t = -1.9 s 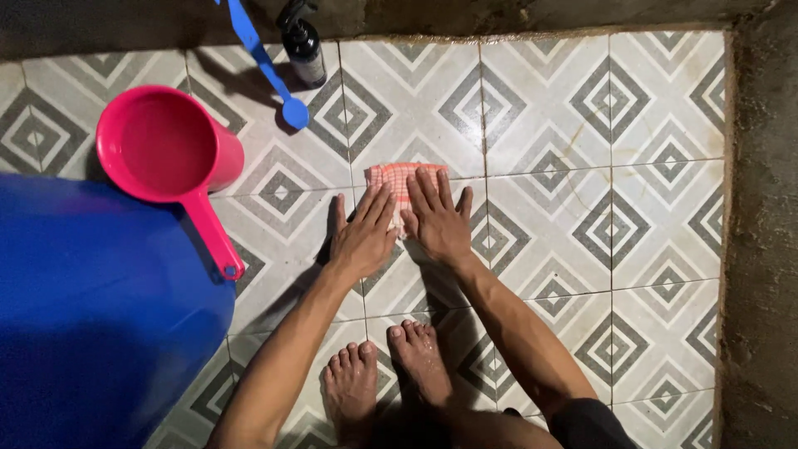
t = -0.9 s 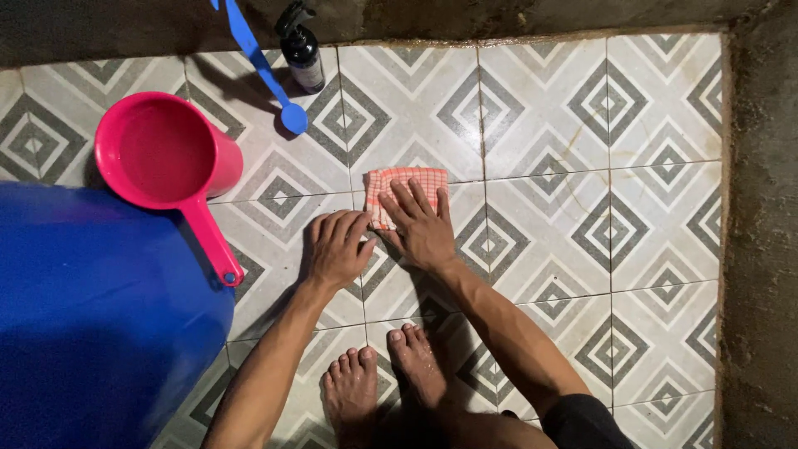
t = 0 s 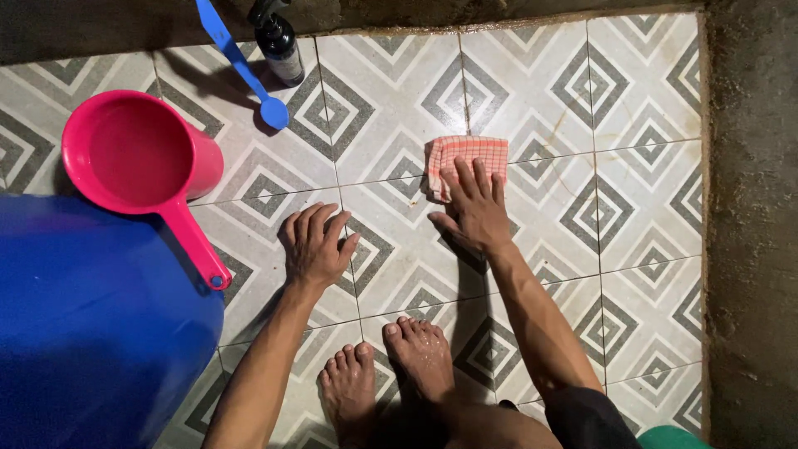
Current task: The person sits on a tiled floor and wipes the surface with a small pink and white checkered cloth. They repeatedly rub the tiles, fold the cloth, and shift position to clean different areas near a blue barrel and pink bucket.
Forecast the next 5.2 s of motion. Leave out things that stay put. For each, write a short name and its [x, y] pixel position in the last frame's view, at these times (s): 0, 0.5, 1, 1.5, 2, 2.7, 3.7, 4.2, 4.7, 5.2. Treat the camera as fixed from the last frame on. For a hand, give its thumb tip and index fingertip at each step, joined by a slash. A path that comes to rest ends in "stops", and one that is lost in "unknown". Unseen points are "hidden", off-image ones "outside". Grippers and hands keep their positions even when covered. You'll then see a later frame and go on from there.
pink and white checkered cloth: [465, 165] [508, 145] [452, 152] [575, 70] [414, 58] [496, 49] [532, 33] [386, 68] [382, 42] [361, 45]
right hand: [431, 216]/[442, 170] [519, 164]/[512, 159] [439, 192]/[432, 157] [544, 106]/[559, 83] [402, 101]/[393, 58] [515, 58]/[508, 52] [504, 71]/[526, 37] [379, 108]/[366, 68] [367, 71]/[374, 31] [383, 83]/[379, 41]

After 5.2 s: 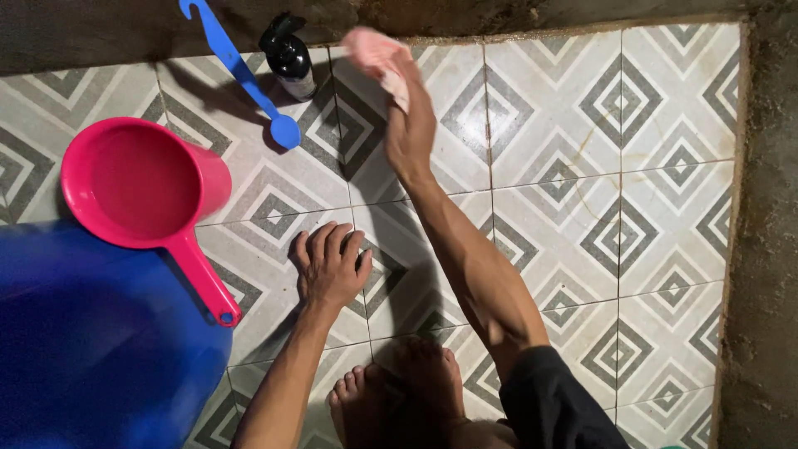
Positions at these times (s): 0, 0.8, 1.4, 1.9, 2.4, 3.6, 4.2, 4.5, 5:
pink and white checkered cloth: [379, 61] [366, 110] [358, 111] [353, 107] [352, 108] [361, 112] [461, 162] [414, 327] [538, 169]
left hand: [367, 248]/[360, 234] [368, 248]/[360, 234] [367, 247]/[360, 233] [367, 248]/[360, 234] [367, 249]/[360, 234] [366, 249]/[359, 234] [365, 251]/[357, 236] [391, 289]/[382, 261] [365, 300]/[348, 280]
right hand: [401, 101]/[399, 58] [352, 153]/[339, 117] [352, 158]/[330, 122] [350, 146]/[332, 110] [351, 148]/[329, 118] [362, 147]/[346, 108] [482, 170]/[460, 170] [432, 335]/[423, 323] [525, 192]/[519, 179]

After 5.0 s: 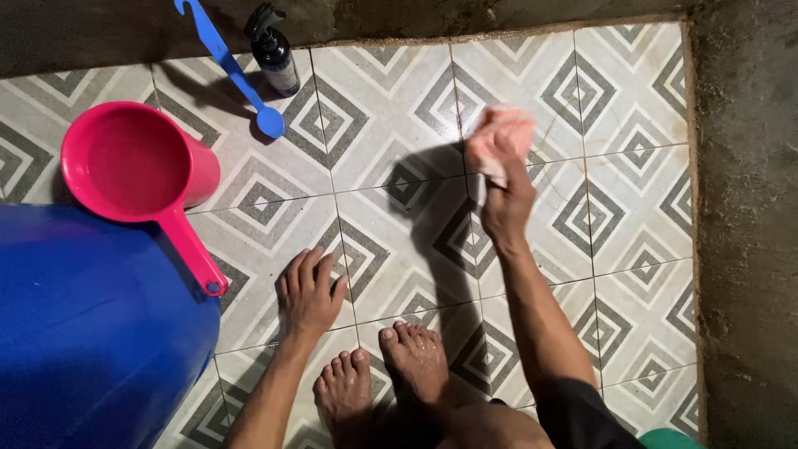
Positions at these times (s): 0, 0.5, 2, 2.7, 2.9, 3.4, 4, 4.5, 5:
pink and white checkered cloth: [500, 140] [507, 133] [534, 168] [447, 157] [450, 165] [439, 169] [482, 312] [567, 413] [562, 436]
left hand: [348, 275]/[331, 256] [348, 277]/[339, 259] [348, 273]/[340, 256] [349, 272]/[341, 255] [348, 273]/[341, 256] [348, 289]/[345, 281] [470, 325]/[469, 293] [562, 391]/[558, 375] [554, 414]/[556, 399]
right hand: [490, 163]/[483, 150] [513, 152]/[524, 146] [568, 164]/[542, 157] [457, 147]/[503, 107] [405, 148]/[429, 110] [456, 162]/[464, 139] [500, 331]/[500, 293] [592, 426]/[594, 425] [578, 442]/[581, 435]

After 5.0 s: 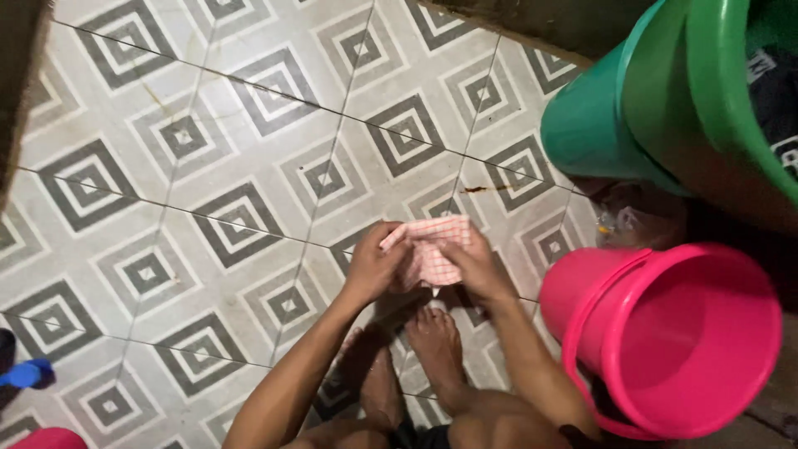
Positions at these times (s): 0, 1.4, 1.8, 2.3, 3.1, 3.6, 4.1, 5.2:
pink and white checkered cloth: [429, 249] [377, 342] [390, 353] [422, 393] [373, 330] [371, 331] [336, 364] [304, 356]
left hand: [408, 243]/[407, 228] [370, 353]/[369, 338] [375, 353]/[376, 350] [411, 401]/[407, 375] [290, 364]/[269, 354] [295, 372]/[272, 362] [285, 381]/[260, 369] [288, 400]/[253, 375]
right hand: [433, 243]/[438, 232] [387, 329]/[391, 321] [392, 353]/[388, 327] [440, 396]/[439, 372] [340, 358]/[336, 317] [355, 356]/[339, 345] [315, 374]/[290, 360] [289, 354]/[263, 332]

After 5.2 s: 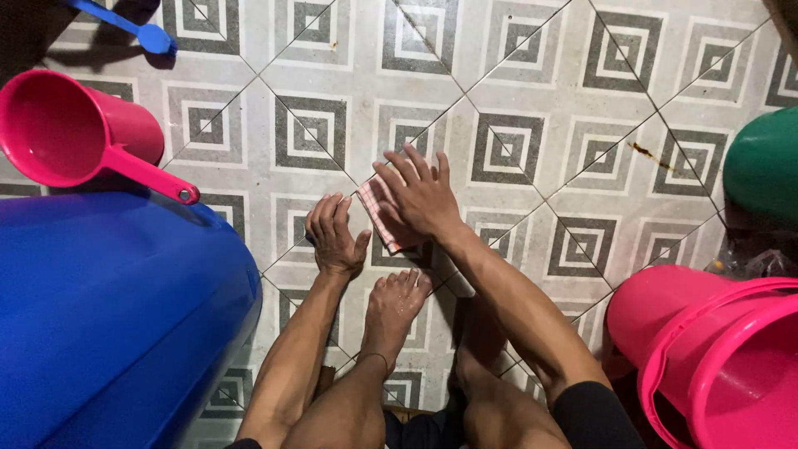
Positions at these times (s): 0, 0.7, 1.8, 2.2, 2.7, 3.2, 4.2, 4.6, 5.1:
pink and white checkered cloth: [397, 210] [398, 205] [414, 173] [445, 188] [483, 280] [542, 255] [542, 283] [545, 281] [552, 302]
left hand: [371, 236]/[349, 197] [369, 219]/[359, 196] [378, 233]/[351, 196] [369, 223]/[331, 194] [484, 275]/[476, 268] [530, 296]/[538, 244] [545, 258]/[538, 260] [523, 281]/[514, 283] [558, 274]/[554, 279]
right hand: [381, 201]/[377, 164] [412, 192]/[418, 163] [388, 228]/[394, 201] [467, 214]/[465, 198] [503, 280]/[510, 260] [533, 254]/[525, 233] [516, 299]/[536, 278] [552, 285]/[559, 273] [521, 304]/[522, 306]

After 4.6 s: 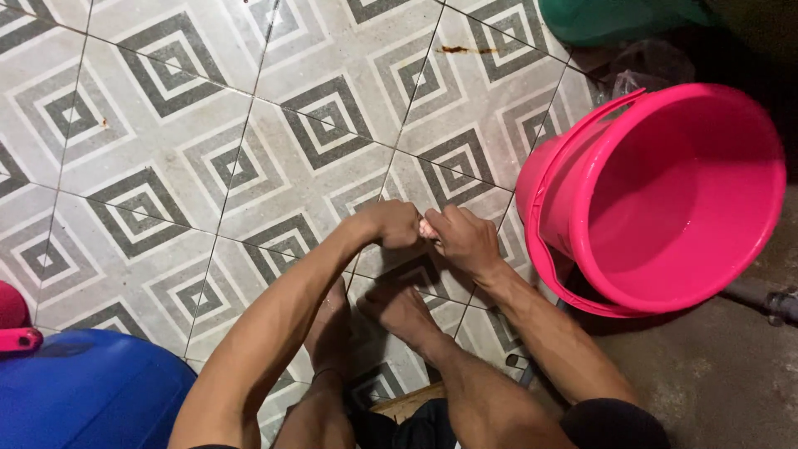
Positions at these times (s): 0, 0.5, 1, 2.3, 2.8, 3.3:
pink and white checkered cloth: [426, 229] [436, 247] [440, 230] [435, 239] [367, 225] [293, 219]
left hand: [411, 240]/[410, 244] [416, 222]/[417, 227] [418, 219]/[418, 220] [440, 263]/[430, 263] [351, 258]/[349, 223] [279, 235]/[293, 230]
right hand: [428, 232]/[426, 217] [417, 262]/[422, 262] [440, 247]/[444, 229] [430, 220]/[441, 223] [387, 221]/[387, 188] [302, 215]/[305, 189]

